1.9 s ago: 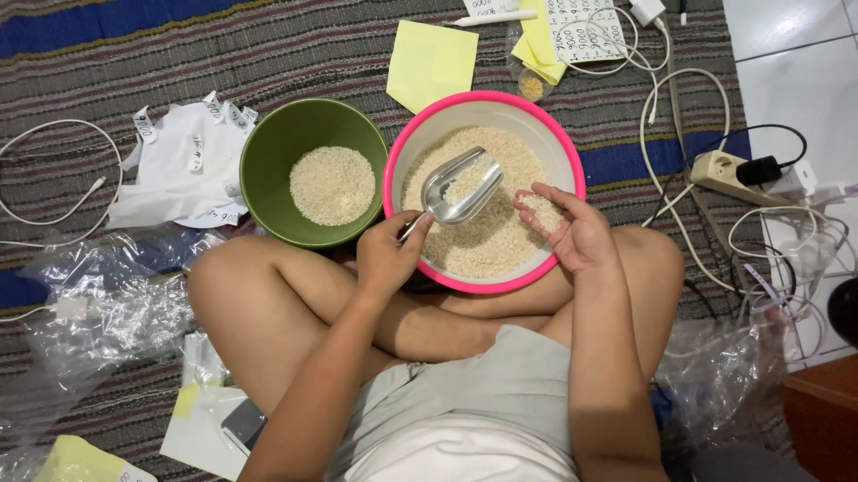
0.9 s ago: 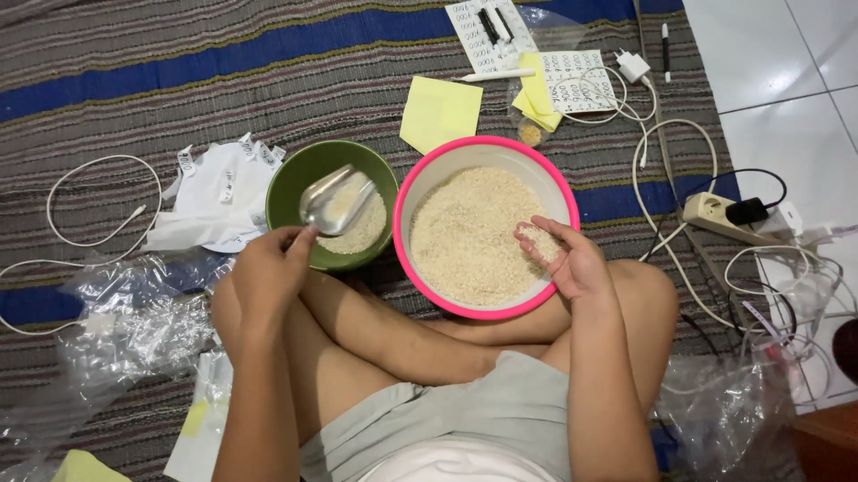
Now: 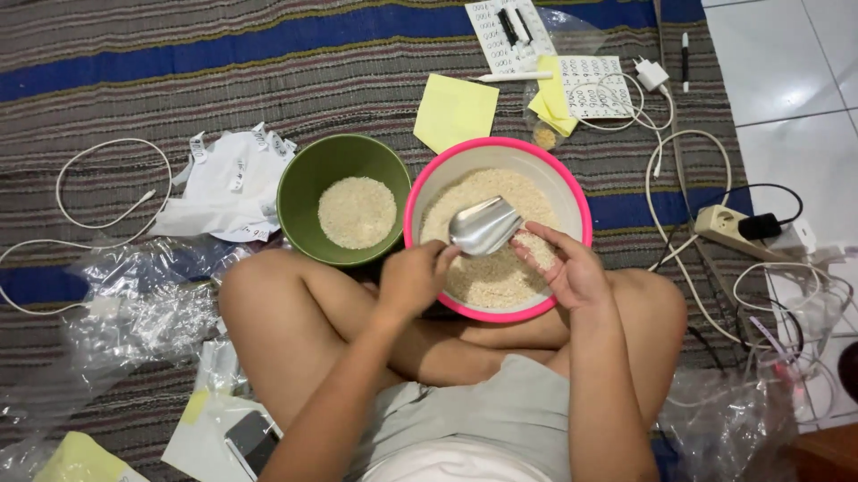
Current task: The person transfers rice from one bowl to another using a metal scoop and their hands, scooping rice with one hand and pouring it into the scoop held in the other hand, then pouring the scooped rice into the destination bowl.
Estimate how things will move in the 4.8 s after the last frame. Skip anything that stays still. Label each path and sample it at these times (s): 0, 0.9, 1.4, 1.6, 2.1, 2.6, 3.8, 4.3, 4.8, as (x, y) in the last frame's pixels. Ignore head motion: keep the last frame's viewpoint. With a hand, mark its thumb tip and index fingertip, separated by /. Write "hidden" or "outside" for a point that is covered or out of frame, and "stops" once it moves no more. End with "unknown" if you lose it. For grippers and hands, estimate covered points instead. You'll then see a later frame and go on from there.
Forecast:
metal scoop: (481, 228) (492, 248) (495, 248) (496, 248) (492, 246) (490, 243) (479, 232) (478, 236) (353, 209)
left hand: (455, 251)/(446, 253) (472, 274)/(461, 266) (473, 275)/(461, 266) (474, 275)/(463, 266) (470, 272)/(461, 264) (469, 271)/(460, 264) (453, 264)/(444, 255) (452, 266)/(444, 262) (327, 241)/(318, 243)
right hand: (551, 230)/(533, 225) (534, 234)/(522, 229) (544, 235)/(531, 229) (543, 235)/(532, 228) (544, 233)/(531, 225) (543, 234)/(530, 225) (582, 228)/(560, 219) (589, 235)/(565, 224) (589, 234)/(564, 223)

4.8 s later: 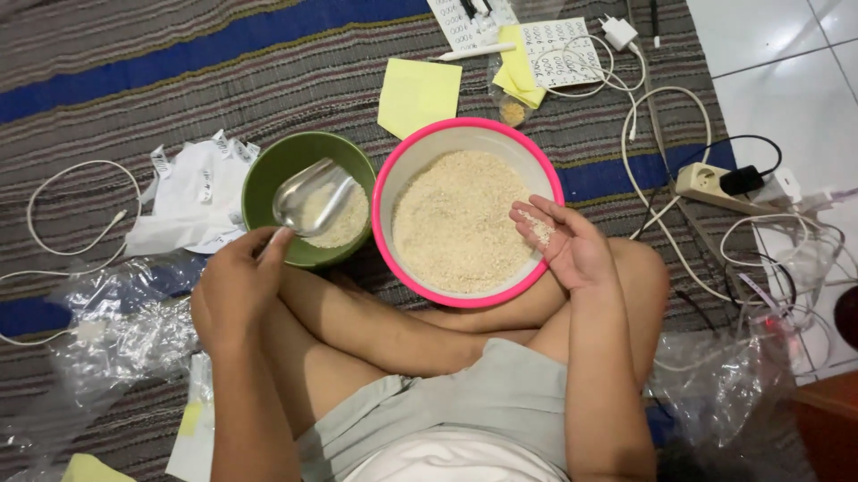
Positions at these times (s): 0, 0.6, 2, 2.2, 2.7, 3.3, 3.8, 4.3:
metal scoop: (311, 199) (297, 179) (474, 227) (470, 226) (464, 202) (470, 199) (459, 222) (320, 202)
left hand: (285, 234)/(280, 237) (288, 212)/(276, 212) (453, 251)/(447, 247) (449, 251)/(445, 248) (432, 235)/(428, 234) (436, 233)/(431, 230) (428, 250)/(424, 249) (298, 233)/(289, 234)
right hand: (557, 207)/(533, 198) (537, 212)/(518, 205) (505, 212)/(504, 204) (499, 213)/(502, 199) (525, 216)/(528, 194) (527, 233)/(524, 205) (533, 226)/(530, 211) (819, 326)/(827, 314)

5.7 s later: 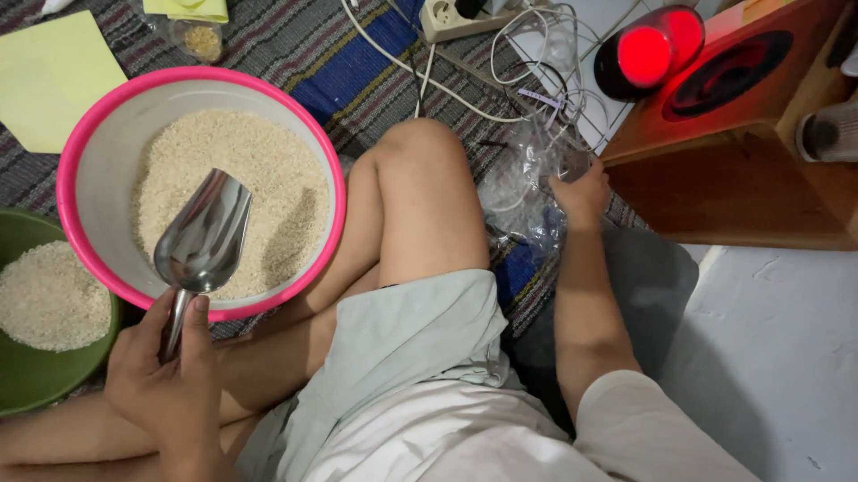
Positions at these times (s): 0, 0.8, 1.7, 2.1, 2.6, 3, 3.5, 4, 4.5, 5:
metal scoop: (202, 238) (196, 239) (123, 235) (119, 239) (150, 240) (173, 247) (168, 239) (128, 227) (122, 227) outside
left hand: (196, 304)/(170, 291) (189, 306)/(161, 293) (110, 297)/(120, 295) (115, 298)/(107, 295) (143, 287)/(134, 287) (163, 292)/(150, 288) (153, 289)/(144, 288) (121, 285)/(118, 282) (114, 286)/(113, 285) outside
right hand: (551, 179)/(593, 160) (558, 173)/(600, 156) (326, 163)/(313, 138) (229, 274)/(236, 230) (254, 195)/(245, 194) (221, 193)/(209, 194) (263, 172)/(245, 176) (270, 175)/(257, 179) (260, 175)/(250, 180) (261, 172)/(251, 179)

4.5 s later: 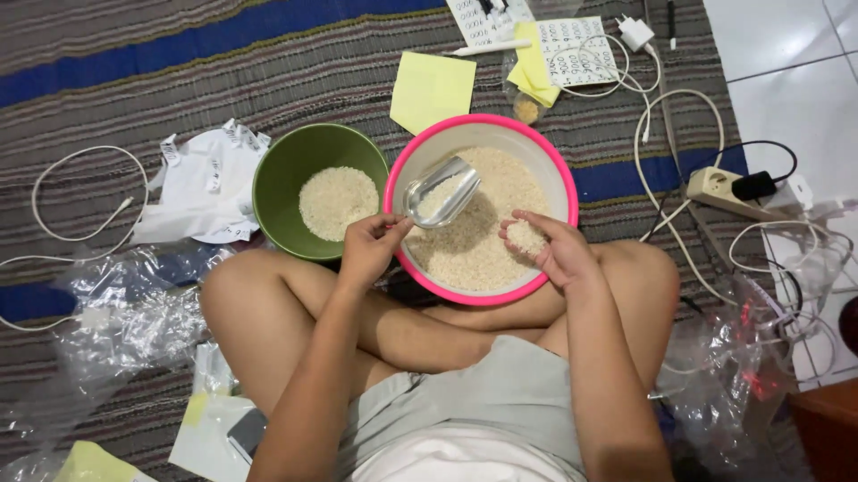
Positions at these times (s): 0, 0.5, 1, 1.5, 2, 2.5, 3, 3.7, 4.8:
metal scoop: (438, 194) (354, 187) (291, 180) (473, 215) (490, 225) (487, 223) (488, 221) (465, 207) (461, 211)
left hand: (410, 222)/(405, 221) (330, 222)/(328, 224) (290, 214)/(281, 210) (444, 240)/(436, 238) (465, 255)/(460, 245) (463, 252)/(460, 244) (461, 251)/(457, 242) (434, 243)/(431, 234) (421, 245)/(420, 234)
right hand: (532, 214)/(516, 213) (533, 213)/(517, 212) (530, 214)/(516, 212) (550, 205)/(533, 200) (537, 206)/(519, 199) (541, 207)/(524, 198) (552, 212)/(535, 199) (573, 214)/(548, 199) (563, 213)/(539, 204)

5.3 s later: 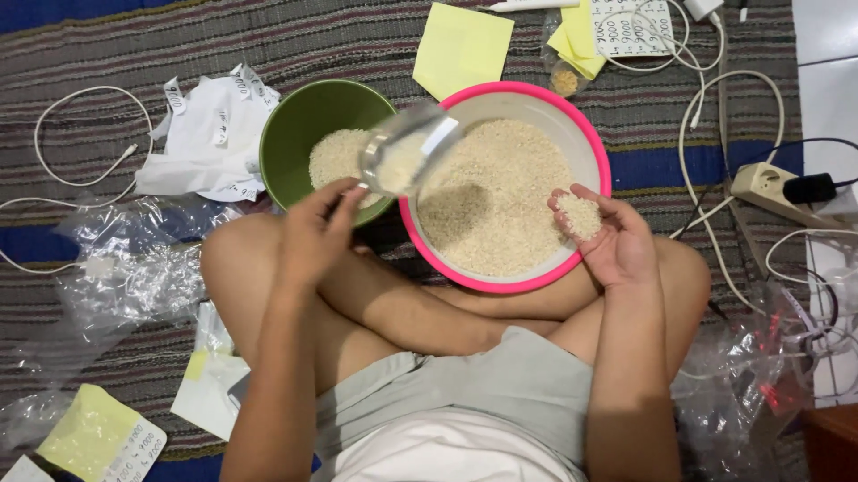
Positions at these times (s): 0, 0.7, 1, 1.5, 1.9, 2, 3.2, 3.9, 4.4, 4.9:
metal scoop: (405, 153) (294, 136) (450, 185) (495, 206) (495, 205) (495, 204) (495, 198) (495, 197) (496, 195) (480, 174)
left hand: (360, 195)/(361, 186) (292, 173)/(276, 168) (426, 211)/(415, 199) (471, 233)/(460, 220) (468, 231)/(459, 220) (467, 230)/(458, 220) (471, 229)/(459, 217) (469, 228)/(457, 217) (470, 226)/(458, 215) (449, 210)/(442, 205)
right hand: (603, 199)/(577, 185) (594, 198)/(568, 186) (586, 202)/(560, 187) (554, 212)/(534, 197) (567, 209)/(545, 196) (571, 208)/(547, 196) (578, 198)/(536, 191) (600, 186)/(539, 191) (601, 188)/(547, 185) (619, 184)/(572, 179)

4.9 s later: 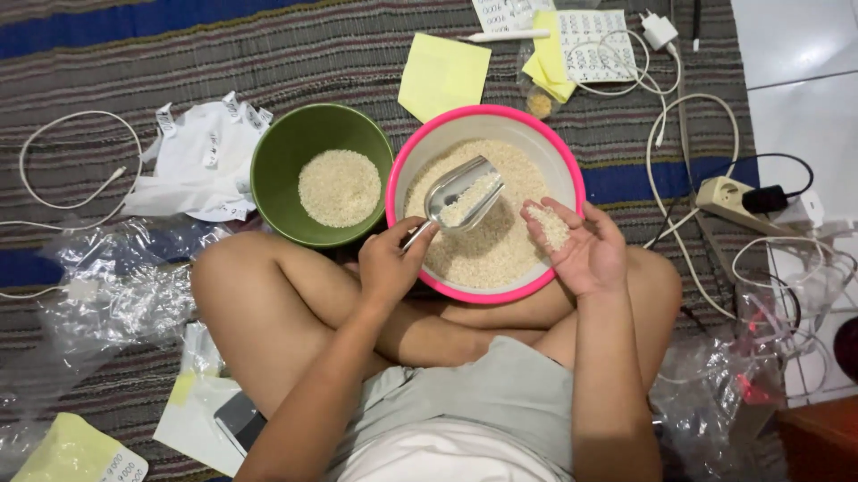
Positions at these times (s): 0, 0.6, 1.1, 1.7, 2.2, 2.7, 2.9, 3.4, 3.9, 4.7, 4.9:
metal scoop: (461, 195) (343, 166) (297, 167) (290, 151) (429, 178) (484, 217) (484, 213) (483, 216) (484, 213) (469, 196) (443, 181)
left hand: (433, 230)/(427, 225) (316, 205)/(309, 203) (286, 197)/(271, 195) (285, 183)/(267, 180) (402, 207)/(392, 197) (457, 243)/(450, 232) (455, 239)/(448, 229) (454, 240)/(447, 231) (452, 239)/(446, 230) (432, 226)/(429, 220) (408, 215)/(404, 208)
right hand: (588, 204)/(547, 200) (587, 203)/(552, 197) (588, 201)/(552, 195) (584, 200)/(549, 193) (576, 205)/(543, 198) (564, 209)/(525, 204) (570, 208)/(525, 204) (576, 207)/(527, 202) (599, 203)/(554, 196) (543, 218)/(552, 205) (544, 216)/(551, 203)

